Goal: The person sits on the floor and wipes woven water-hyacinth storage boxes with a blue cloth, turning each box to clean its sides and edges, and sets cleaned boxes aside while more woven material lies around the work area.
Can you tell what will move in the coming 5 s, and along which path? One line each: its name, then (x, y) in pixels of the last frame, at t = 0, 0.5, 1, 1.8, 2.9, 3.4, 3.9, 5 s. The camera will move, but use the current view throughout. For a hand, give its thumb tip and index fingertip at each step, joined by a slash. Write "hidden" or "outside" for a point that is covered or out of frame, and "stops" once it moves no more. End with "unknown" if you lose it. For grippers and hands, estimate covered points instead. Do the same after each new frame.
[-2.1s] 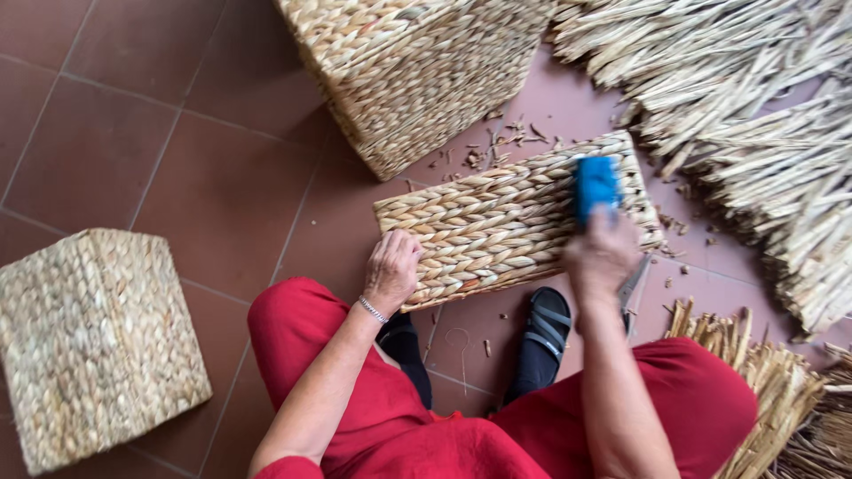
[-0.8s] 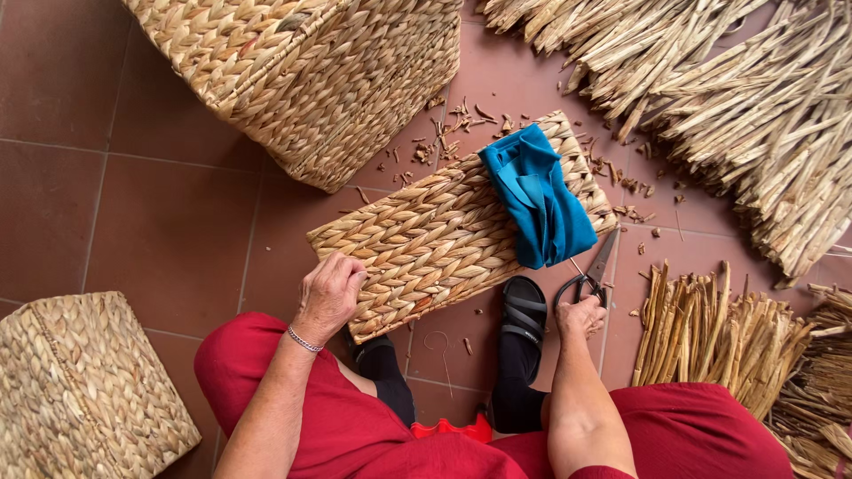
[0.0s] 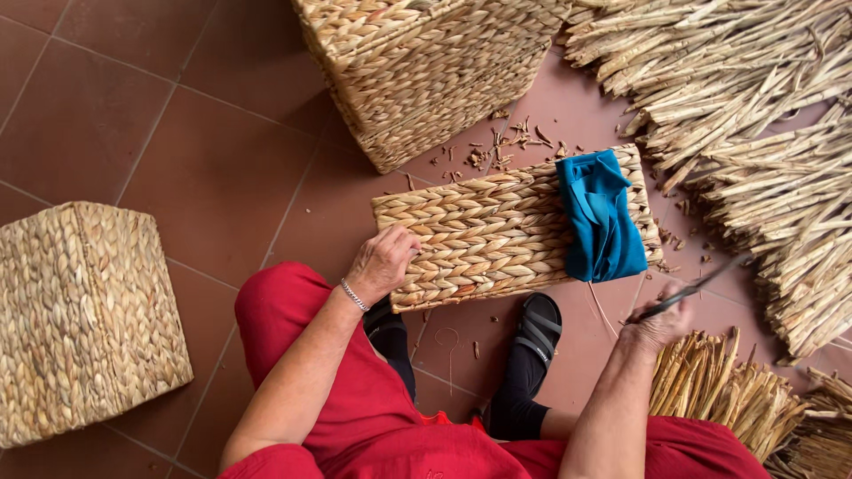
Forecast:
blue cloth: (600, 216) (600, 216) (600, 216) (600, 216) (600, 216) (579, 186) (525, 209) (524, 205)
black-handled scissors: (682, 294) (488, 321) (468, 308) (557, 292) (608, 330) (643, 377) stops
left hand: (415, 250)/(413, 247) (419, 243)/(419, 239) (418, 240)/(417, 239) (360, 216)/(346, 192) (413, 239)/(382, 210) (387, 231)/(377, 208) stops
right hand: (681, 280)/(678, 283) (503, 332)/(516, 296) (483, 320)/(496, 282) (563, 292)/(574, 260) (587, 332)/(614, 335) (557, 225)/(581, 192) (557, 231)/(553, 202) (546, 236)/(550, 209)

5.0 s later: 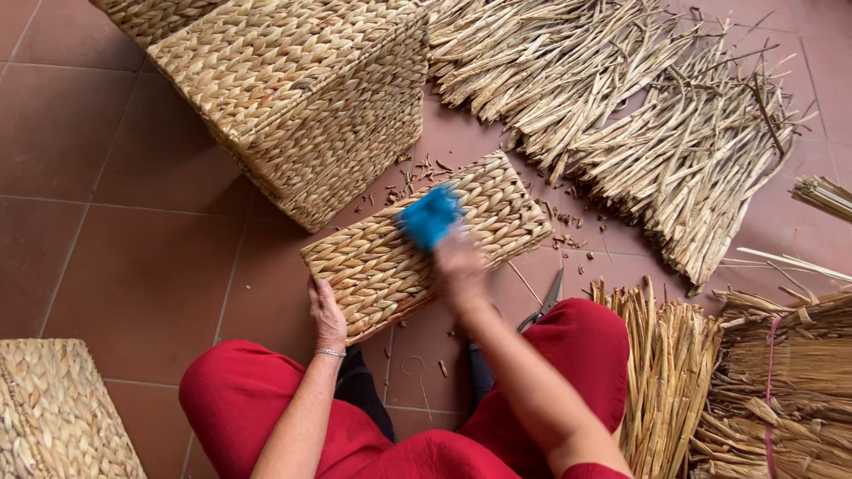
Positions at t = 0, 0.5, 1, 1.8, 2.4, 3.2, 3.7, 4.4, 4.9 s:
small woven water-hyacinth box with handle cutout: (423, 246) (422, 249) (428, 234) (434, 242) (443, 263) (451, 264) (444, 269) (426, 236) (430, 236)
blue cloth: (430, 218) (530, 195) (352, 317) (362, 261) (334, 316) (353, 324) (504, 209) (503, 205) (445, 233)
left hand: (319, 272)/(314, 257) (320, 270)/(314, 256) (319, 271)/(323, 266) (331, 278)/(317, 264) (384, 330)/(359, 300) (376, 327)/(360, 304) (351, 311)/(328, 292) (314, 265)/(322, 249) (318, 272)/(326, 260)
right hand: (462, 242)/(456, 218) (539, 229)/(540, 203) (395, 329)/(372, 314) (406, 276)/(380, 257) (370, 342)/(348, 321) (395, 345)/(372, 329) (510, 248)/(508, 224) (509, 245)/(510, 215) (483, 266)/(467, 238)

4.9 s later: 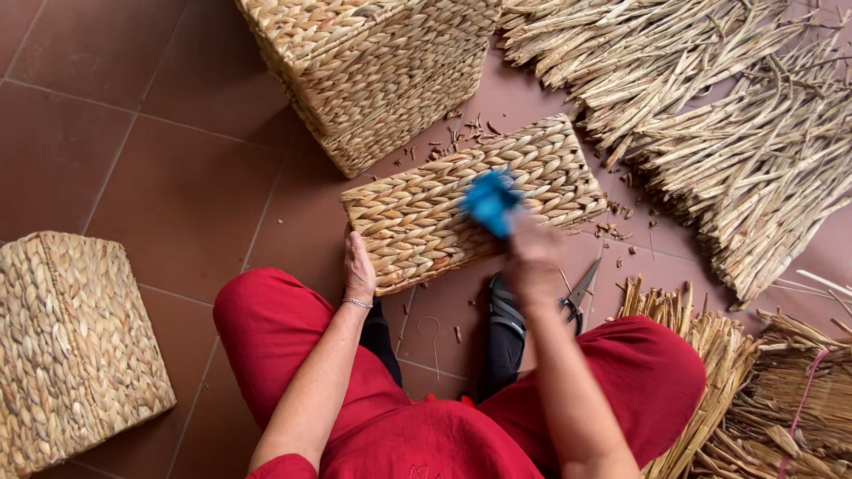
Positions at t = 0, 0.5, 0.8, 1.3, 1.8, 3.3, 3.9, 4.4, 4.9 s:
small woven water-hyacinth box with handle cutout: (473, 204) (472, 203) (470, 208) (467, 211) (479, 193) (468, 194) (457, 218) (494, 212) (490, 208)
blue cloth: (490, 202) (363, 280) (534, 189) (626, 185) (654, 174) (373, 224) (592, 149) (486, 176) (575, 85)
left hand: (351, 221)/(359, 210) (356, 232)/(366, 222) (351, 225)/(351, 211) (346, 230)/(345, 225) (345, 230)/(357, 224) (356, 117)/(351, 150) (412, 167)/(393, 201) (410, 181)/(404, 211) (427, 186)/(432, 206)
right hand: (520, 244)/(510, 211) (396, 315)/(376, 287) (552, 233)/(549, 196) (617, 195)/(623, 188) (662, 200)/(655, 181) (421, 274)/(397, 241) (596, 167)/(605, 155) (499, 237)/(500, 201) (585, 129)/(592, 89)

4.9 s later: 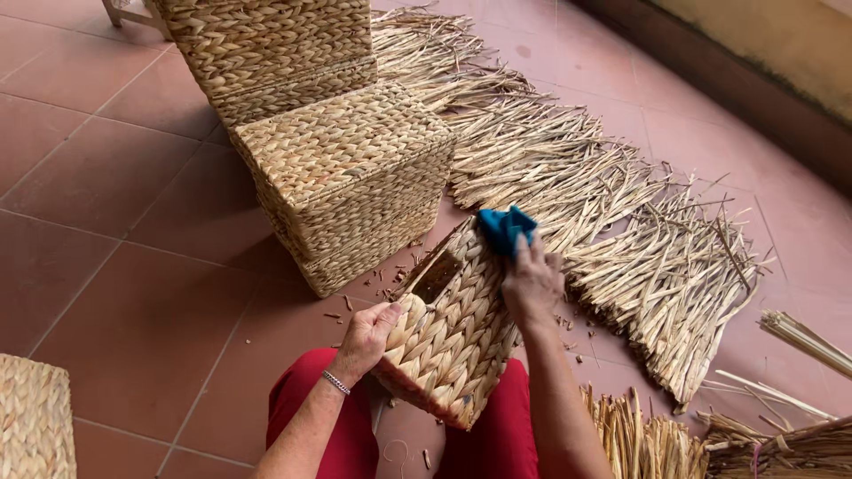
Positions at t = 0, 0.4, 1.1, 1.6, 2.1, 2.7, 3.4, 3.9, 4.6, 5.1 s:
small woven water-hyacinth box with handle cutout: (450, 322) (462, 302) (461, 299) (454, 295) (431, 320) (433, 317) (435, 318) (440, 311) (436, 313) (446, 293)
blue cloth: (506, 229) (406, 344) (398, 334) (407, 326) (495, 242) (500, 246) (485, 218) (438, 269) (461, 264) (399, 361)
left hand: (397, 304)/(400, 322) (393, 301)/(403, 313) (386, 302)/(395, 314) (369, 297)/(386, 302) (368, 304)/(375, 319) (374, 304)/(384, 312) (386, 292)/(375, 319) (383, 293)/(377, 320) (380, 298)/(369, 325) (367, 290)/(373, 308)
right hand: (517, 259)/(518, 232) (437, 390)/(432, 356) (441, 360)/(427, 340) (433, 355)/(428, 338) (516, 283)/(509, 252) (516, 286)/(516, 253) (510, 260)/(501, 224) (486, 287)/(466, 266) (502, 286)/(486, 266) (440, 406)/(421, 368)

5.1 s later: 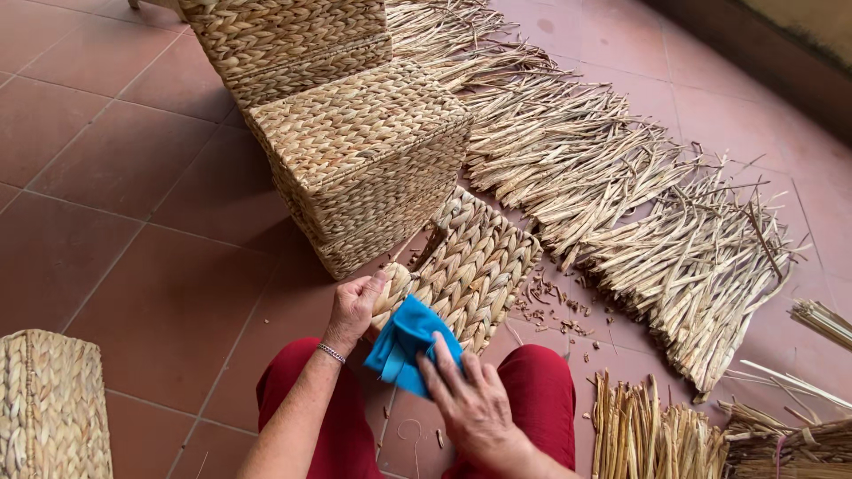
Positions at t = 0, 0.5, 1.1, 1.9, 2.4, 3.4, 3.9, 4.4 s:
small woven water-hyacinth box with handle cutout: (459, 277) (449, 303) (444, 297) (424, 279) (431, 288) (445, 267) (433, 295) (373, 341)
blue cloth: (411, 345) (468, 225) (500, 199) (430, 278) (490, 196) (409, 336) (504, 214) (436, 293)
left hand: (380, 274)/(386, 291) (391, 272)/(389, 303) (392, 273)/(381, 304) (350, 268)/(361, 273) (378, 268)/(380, 291) (366, 278)/(374, 293) (366, 287)/(373, 301) (372, 232)/(359, 263)
right hand: (452, 390)/(433, 352) (490, 268)/(480, 237) (521, 235)/(512, 204) (462, 314)/(446, 284) (520, 228)/(506, 202) (455, 375)/(430, 341) (513, 242)/(521, 220) (461, 330)/(464, 296)

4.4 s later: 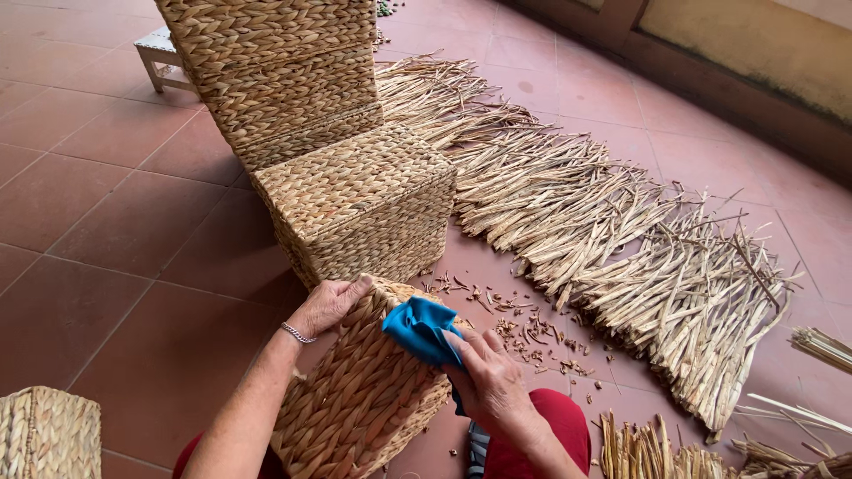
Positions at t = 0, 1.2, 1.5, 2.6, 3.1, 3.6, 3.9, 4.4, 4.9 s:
small woven water-hyacinth box with handle cutout: (366, 383) (447, 341) (443, 362) (435, 360) (428, 363) (444, 349) (434, 360) (437, 360) (438, 354)
blue cloth: (425, 331) (390, 350) (429, 328) (396, 356) (500, 296) (401, 359) (485, 303) (443, 322) (361, 403)
left hand: (365, 277)/(354, 309) (364, 347)/(374, 362) (372, 359)/(367, 379) (358, 352)/(359, 359) (363, 359)/(358, 371) (363, 352)/(357, 366) (367, 357)/(359, 370) (366, 358)/(359, 373) (357, 350)/(362, 359)
right hand: (450, 367)/(451, 333) (416, 386)/(412, 356) (464, 362)/(445, 329) (415, 399)/(407, 367) (501, 326)/(507, 299) (441, 384)/(422, 366) (477, 341)/(487, 314) (475, 366)/(459, 335) (410, 396)/(394, 376)

